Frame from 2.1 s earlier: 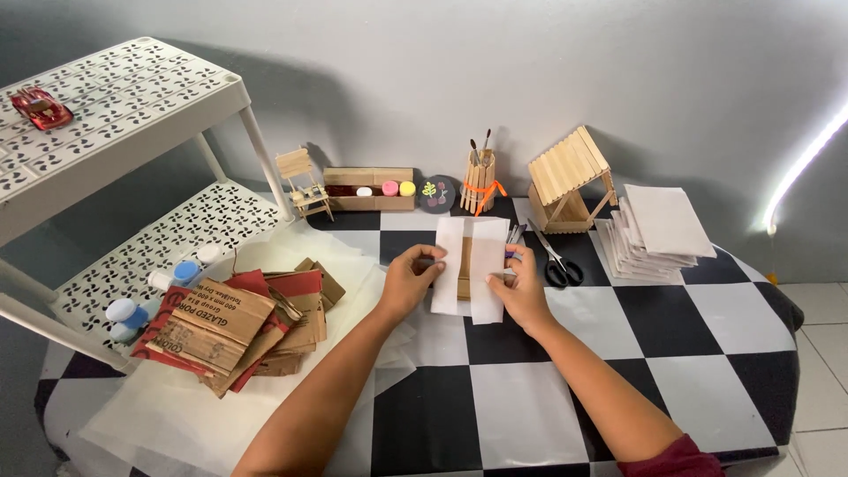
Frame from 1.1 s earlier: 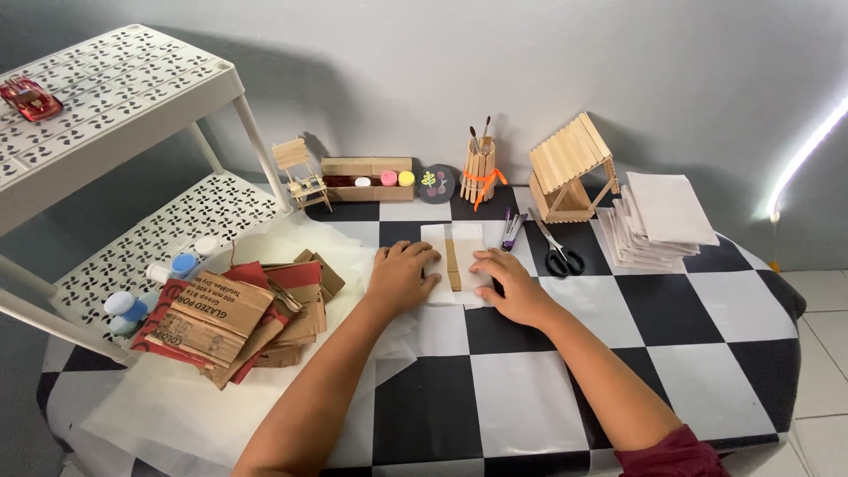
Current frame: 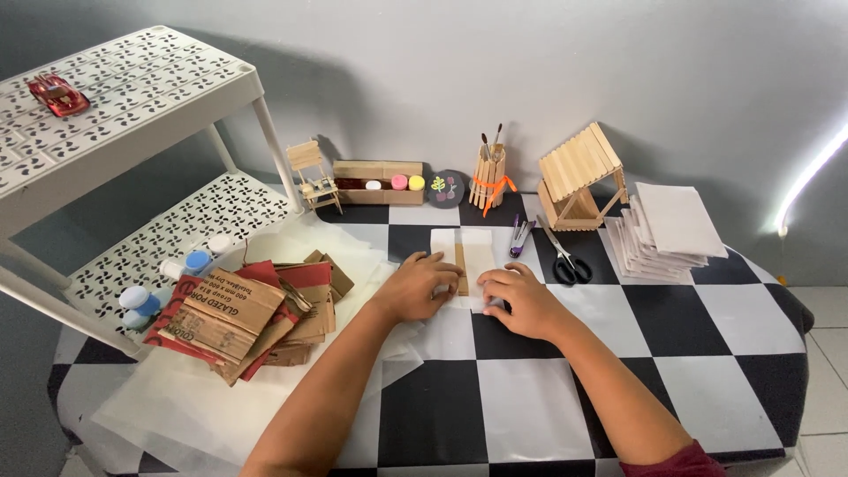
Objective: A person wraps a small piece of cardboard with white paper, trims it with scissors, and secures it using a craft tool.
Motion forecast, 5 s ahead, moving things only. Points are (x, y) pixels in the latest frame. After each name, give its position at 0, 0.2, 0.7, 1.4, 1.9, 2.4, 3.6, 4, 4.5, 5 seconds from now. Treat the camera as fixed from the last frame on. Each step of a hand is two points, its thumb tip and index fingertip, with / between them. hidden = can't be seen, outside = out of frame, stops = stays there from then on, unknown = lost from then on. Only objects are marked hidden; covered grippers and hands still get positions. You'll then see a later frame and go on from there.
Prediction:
left hand: (451, 297)/(450, 297) (449, 299)/(449, 296) (455, 301)/(455, 293) (457, 291)/(458, 288) (457, 290)/(457, 284) (457, 296)/(449, 292) (442, 279)/(433, 245) (440, 278)/(446, 242) (443, 254)/(446, 239) (458, 257)/(458, 249)
right hand: (485, 311)/(489, 304) (483, 308)/(487, 303) (483, 296)/(489, 298) (479, 288)/(478, 288) (491, 311)/(481, 291) (495, 293)/(494, 290) (486, 298)/(480, 290) (485, 298)/(478, 292) (495, 274)/(506, 260) (492, 280)/(508, 260)

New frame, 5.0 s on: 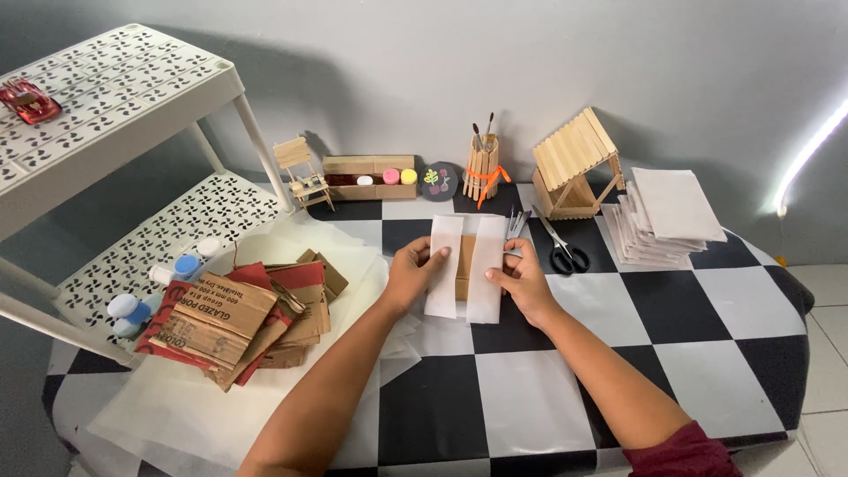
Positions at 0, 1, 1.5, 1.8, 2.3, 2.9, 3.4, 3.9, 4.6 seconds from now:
left hand: (452, 251)/(452, 243) (455, 254)/(448, 245) (447, 269)/(437, 268) (440, 284)/(440, 271) (431, 303)/(433, 295) (435, 289)/(444, 288) (434, 288)/(441, 292) (444, 296)/(442, 292) (447, 287)/(449, 286)
right hand: (488, 273)/(504, 252) (483, 276)/(504, 250) (475, 284)/(483, 274) (474, 285)/(477, 282) (472, 295)/(468, 293) (475, 291)/(478, 286) (484, 305)/(476, 295) (486, 300)/(482, 292) (480, 294)/(476, 290)

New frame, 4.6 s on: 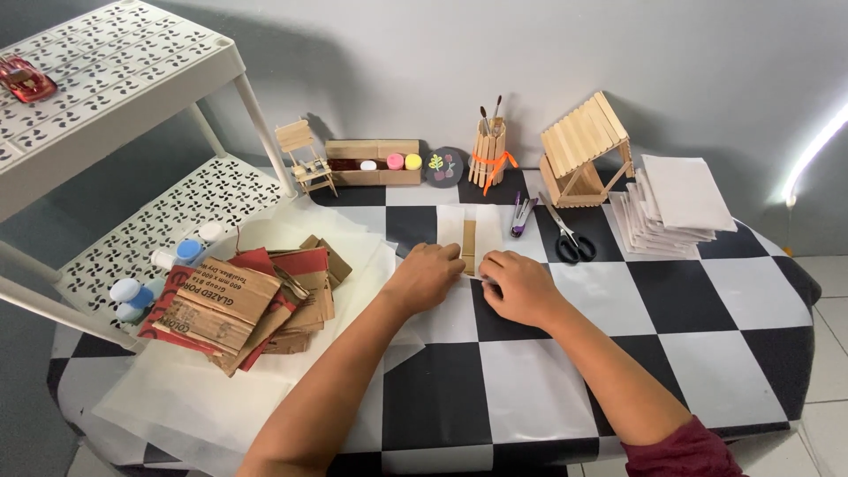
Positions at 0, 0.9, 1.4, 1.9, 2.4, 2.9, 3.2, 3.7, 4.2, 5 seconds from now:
left hand: (453, 276)/(455, 276) (455, 264)/(454, 264) (459, 277)/(456, 267) (458, 265)/(457, 258) (456, 269)/(454, 253) (456, 268)/(453, 261) stops
right hand: (487, 283)/(483, 279) (482, 272)/(482, 274) (483, 272)/(486, 278) (481, 273)/(482, 274) (497, 276)/(495, 267) (506, 278)/(500, 269) (500, 272)/(500, 274) (489, 277)/(489, 275) (488, 278)/(490, 260) (500, 275)/(502, 248)

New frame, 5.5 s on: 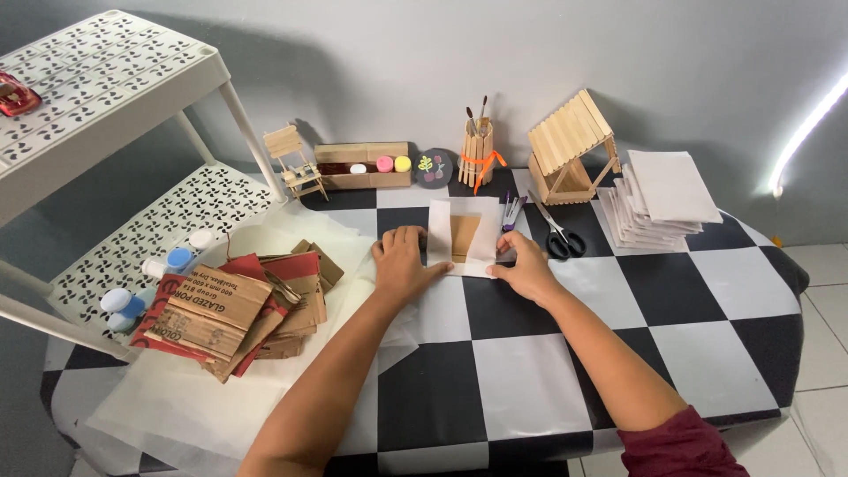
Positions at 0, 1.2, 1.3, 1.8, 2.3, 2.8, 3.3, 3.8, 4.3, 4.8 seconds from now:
cardboard piece wrapped in white paper: (464, 238) (434, 212) (428, 209) (427, 211) (444, 219) (449, 222) (451, 226) (437, 206) (450, 209) (445, 231)
small purple stapler: (513, 212) (513, 212) (512, 222) (508, 245) (480, 278) (480, 279) (480, 279) (517, 261) (517, 261) (508, 267)
left hand: (451, 266)/(424, 237) (447, 251)/(425, 242) (447, 247)/(430, 243) (451, 248)/(429, 227) (468, 259)/(433, 223) (474, 264)/(439, 223) (480, 270)/(447, 230) (445, 245)/(441, 238) (445, 249)/(434, 228) (466, 271)/(454, 264)
right hand: (489, 273)/(497, 251) (497, 244)/(503, 220) (499, 239)/(503, 229) (498, 253)/(508, 228) (459, 275)/(460, 277) (462, 277)/(465, 283) (461, 276)/(465, 286) (492, 248)/(489, 241) (494, 242)/(491, 244) (483, 252)/(482, 257)

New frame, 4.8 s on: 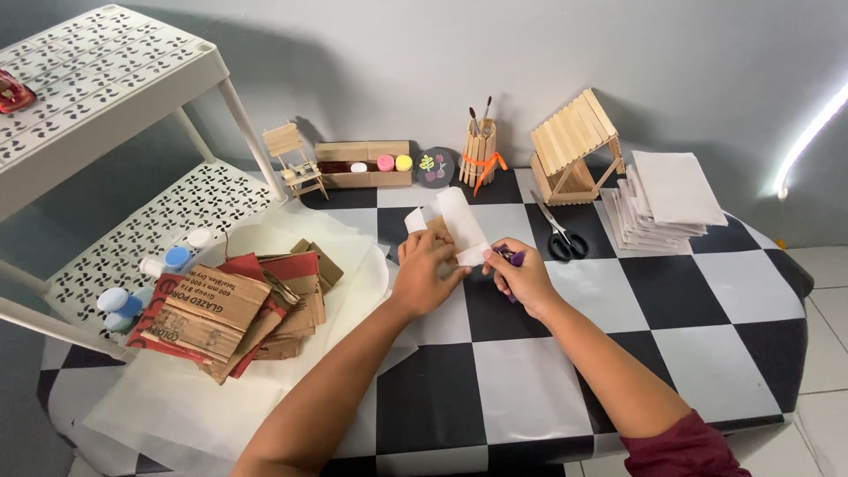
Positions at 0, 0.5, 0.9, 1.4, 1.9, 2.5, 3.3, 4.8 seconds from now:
cardboard piece wrapped in white paper: (447, 231) (446, 233) (445, 234) (446, 237) (466, 203) (440, 206) (456, 213) (467, 235)
small purple stapler: (510, 268) (509, 267) (510, 268) (505, 265) (520, 265) (492, 275) (492, 280) (520, 241)
left hand: (467, 271)/(455, 264) (466, 269)/(458, 264) (465, 262)/(458, 265) (462, 265)/(453, 266) (483, 260)/(438, 227) (461, 237)/(450, 239) (481, 243)/(470, 247) (433, 223)/(426, 207)
right hand: (485, 253)/(485, 258) (487, 256)/(485, 259) (486, 253)/(484, 259) (485, 258)/(482, 265) (504, 240)/(500, 245) (481, 257)/(472, 252) (483, 250)/(474, 256) (519, 236)/(508, 215)

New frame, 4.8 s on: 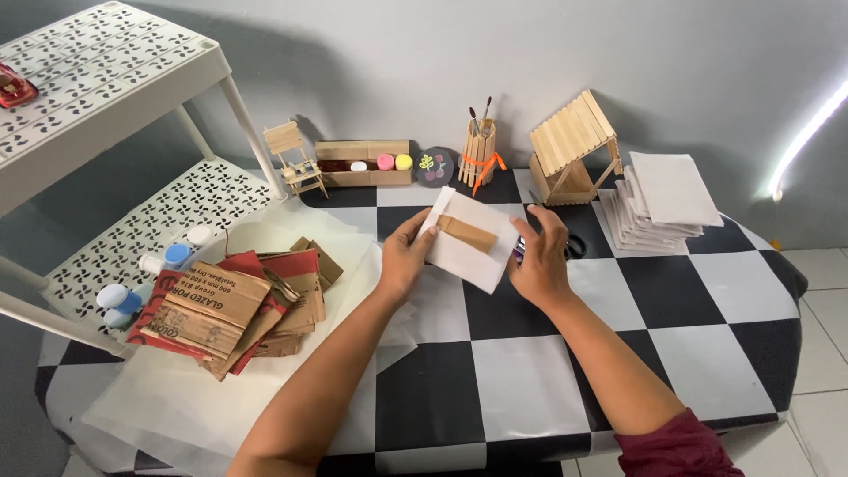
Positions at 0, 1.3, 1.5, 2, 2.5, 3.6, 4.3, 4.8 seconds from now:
small purple stapler: (521, 244) (546, 261) stops
left hand: (434, 225)/(428, 209) (438, 274)/(448, 269) (438, 278)/(448, 270) (444, 276)/(448, 270) (450, 274)/(452, 272) (454, 277)/(454, 270) (451, 279)/(447, 278) (449, 274)/(437, 270)
right hand: (520, 239)/(510, 218) (491, 265)/(486, 256) (491, 265)/(488, 261) (485, 268)/(487, 267) (482, 268)/(485, 269) (470, 279)/(469, 266) (472, 273)/(475, 271) (469, 276)/(475, 274)

